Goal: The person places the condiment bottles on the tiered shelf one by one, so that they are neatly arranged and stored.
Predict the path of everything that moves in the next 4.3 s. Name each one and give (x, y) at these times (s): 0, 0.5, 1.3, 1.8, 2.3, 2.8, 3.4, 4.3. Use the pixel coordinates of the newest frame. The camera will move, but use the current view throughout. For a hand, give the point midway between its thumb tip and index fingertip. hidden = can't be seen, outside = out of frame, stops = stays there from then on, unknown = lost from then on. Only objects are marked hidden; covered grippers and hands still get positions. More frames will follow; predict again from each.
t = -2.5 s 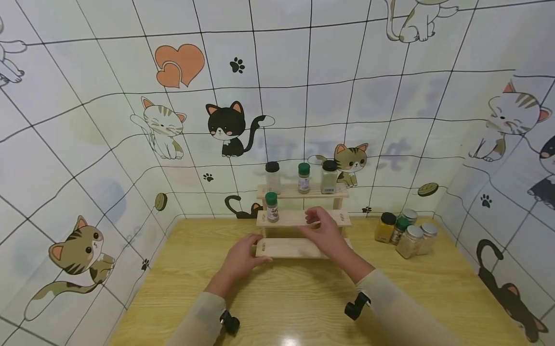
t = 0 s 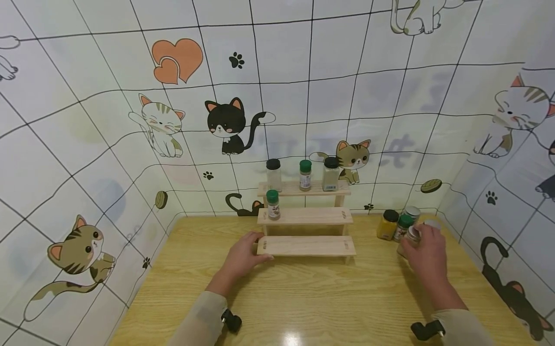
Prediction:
silver-lidded jar of beige powder: (408, 242) (398, 248) (372, 228) (348, 211) (324, 203) (311, 205) stops
right hand: (413, 235) (400, 241) (371, 220) (347, 204) (322, 196) (309, 195) (306, 198) (324, 204)

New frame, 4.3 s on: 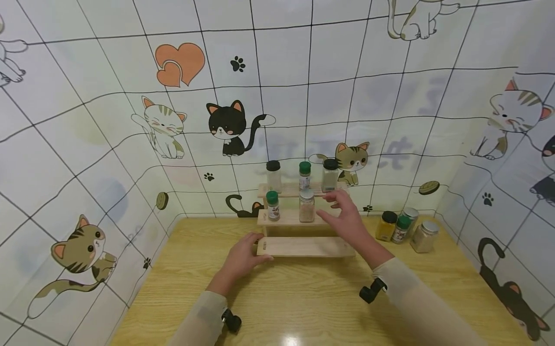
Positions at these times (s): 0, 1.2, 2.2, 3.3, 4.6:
silver-lidded jar of pale powder: (424, 237) (424, 237) (424, 236) (418, 229) (358, 205)
right hand: (323, 205) (426, 220) (432, 226) (420, 219) (360, 195)

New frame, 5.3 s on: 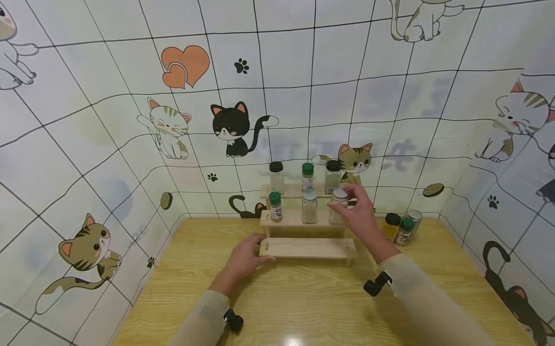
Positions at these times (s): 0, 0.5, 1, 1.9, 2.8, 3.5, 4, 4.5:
right hand: (339, 196) (335, 198) (335, 199) (374, 211) (388, 218) (387, 221) (383, 218) (378, 221)

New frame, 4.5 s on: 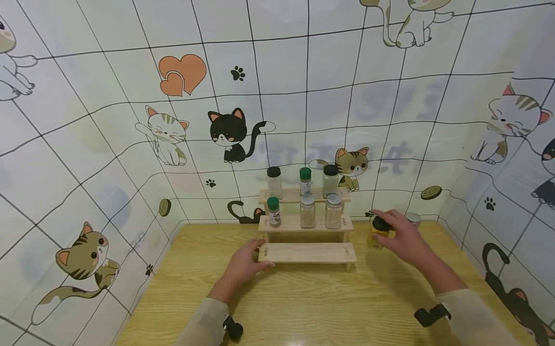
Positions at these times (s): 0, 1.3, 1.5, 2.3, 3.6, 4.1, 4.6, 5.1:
black-lidded jar of yellow spice: (379, 232) (319, 239) (310, 238) (282, 240) (275, 242) stops
right hand: (376, 225) (321, 233) (311, 234) (281, 232) (278, 237) (305, 240) (348, 233) (397, 221)

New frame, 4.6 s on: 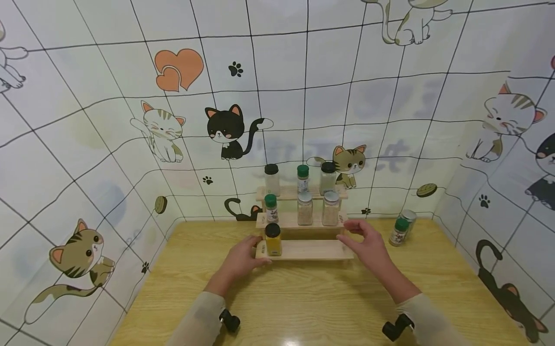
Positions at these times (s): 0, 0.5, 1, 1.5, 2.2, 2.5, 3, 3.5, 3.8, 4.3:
green-capped spice bottle: (399, 232) (399, 232) (399, 230) (399, 231) (389, 237) (379, 238) (357, 239) (332, 239) (319, 240) (307, 241)
right hand: (345, 230) (393, 219) (404, 220) (404, 224) (392, 229) (383, 229) (360, 231) (333, 232) (319, 233) (307, 234)

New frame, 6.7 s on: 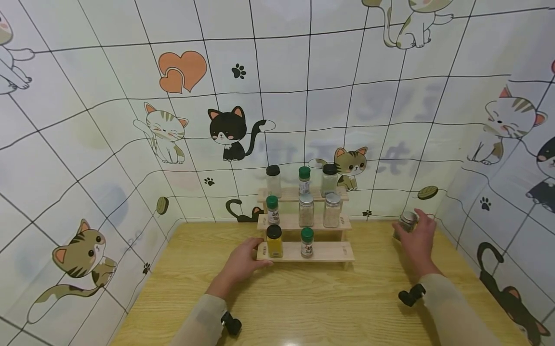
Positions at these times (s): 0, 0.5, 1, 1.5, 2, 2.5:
silver-lidded jar of dark herbs: (405, 226) (405, 224) (397, 228) (384, 230) (365, 233) (346, 236)
right hand: (410, 217) (409, 218) (400, 221) (385, 225) (363, 228) (346, 231)

